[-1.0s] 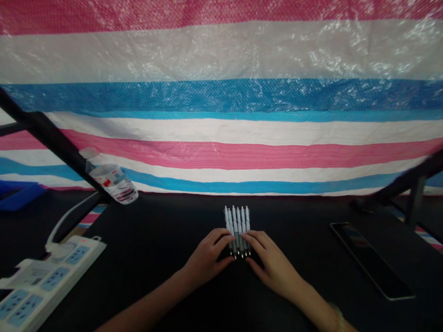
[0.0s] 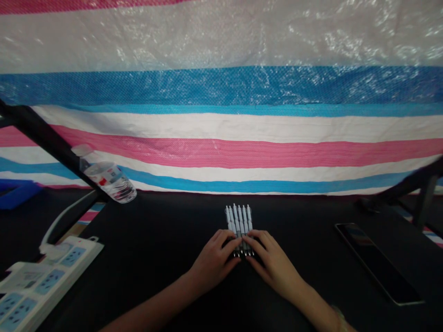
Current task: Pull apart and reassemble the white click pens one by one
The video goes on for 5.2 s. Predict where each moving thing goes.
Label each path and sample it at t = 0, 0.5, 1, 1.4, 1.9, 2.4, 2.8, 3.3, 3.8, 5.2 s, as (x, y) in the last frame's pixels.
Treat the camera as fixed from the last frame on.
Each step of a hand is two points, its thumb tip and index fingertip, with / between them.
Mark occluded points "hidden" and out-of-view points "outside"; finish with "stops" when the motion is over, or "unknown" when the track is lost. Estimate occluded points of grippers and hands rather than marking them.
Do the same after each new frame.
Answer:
white click pen with grey grip: (230, 231) (232, 228) (233, 227) (232, 228) (227, 242) (234, 239) (231, 255) (231, 256) (230, 255) (227, 251)
left hand: (237, 257)/(246, 242) (232, 254)/(243, 244) (226, 247)/(239, 241) (223, 246)/(239, 235) (230, 254)/(238, 255) (227, 248)/(221, 220) (233, 240)/(235, 231) (234, 241)/(235, 235) (229, 237)/(233, 227) (225, 233)/(228, 223)
right hand: (251, 255)/(240, 239) (251, 253)/(243, 236) (256, 247)/(250, 231) (260, 246)/(252, 242) (244, 257)/(238, 277) (236, 262)/(231, 276) (233, 278)/(225, 300) (230, 285)/(230, 298) (234, 271)/(227, 284) (232, 284)/(229, 292)

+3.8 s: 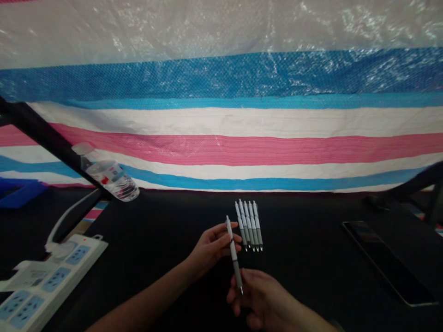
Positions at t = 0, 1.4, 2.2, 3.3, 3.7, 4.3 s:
white click pen with grey grip: (234, 254) (231, 249) (223, 235) (232, 251) stops
left hand: (233, 236)/(237, 225) (229, 232)/(231, 221) (218, 219)/(218, 210) (230, 235)/(231, 229) stops
right hand: (238, 270)/(232, 282) (237, 283)/(234, 291) (236, 293)/(239, 295) (239, 273)/(237, 287) (239, 272)/(239, 287) (240, 267)/(234, 288)

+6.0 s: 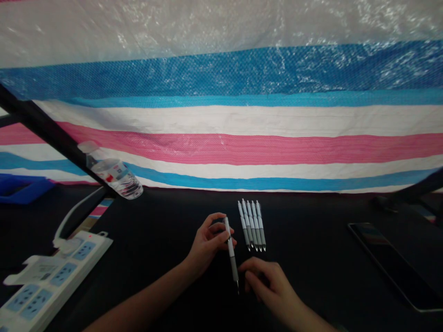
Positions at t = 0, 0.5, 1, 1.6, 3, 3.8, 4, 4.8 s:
white click pen with grey grip: (231, 252) (230, 244) (232, 227) (230, 228) (240, 228) stops
white click pen with grey grip: (244, 226) (244, 226) (244, 226) (245, 233) (275, 230) (275, 231) (271, 232) (239, 252)
left hand: (231, 231)/(225, 216) (230, 224)/(223, 211) (234, 215)/(232, 202) (231, 240)/(231, 228) (236, 248)/(247, 239) (237, 251)/(244, 244) (239, 249)/(245, 236) (229, 239)/(229, 237)
right hand: (244, 273)/(238, 280) (244, 274)/(238, 281) (248, 259)/(239, 255) (246, 266)/(239, 268) (305, 234)/(307, 238) (306, 234)/(307, 237) (299, 235)/(300, 239) (255, 262)/(243, 286)

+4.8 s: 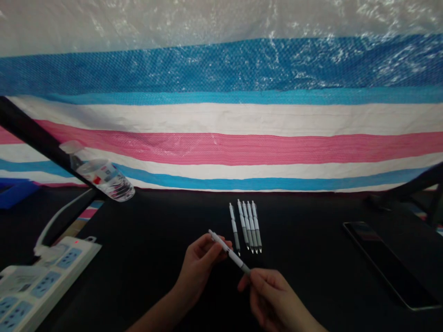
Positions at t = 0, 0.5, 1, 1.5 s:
right hand: (250, 266)/(237, 290) (246, 274)/(233, 286) (238, 282)/(235, 294) (239, 284)/(234, 294)

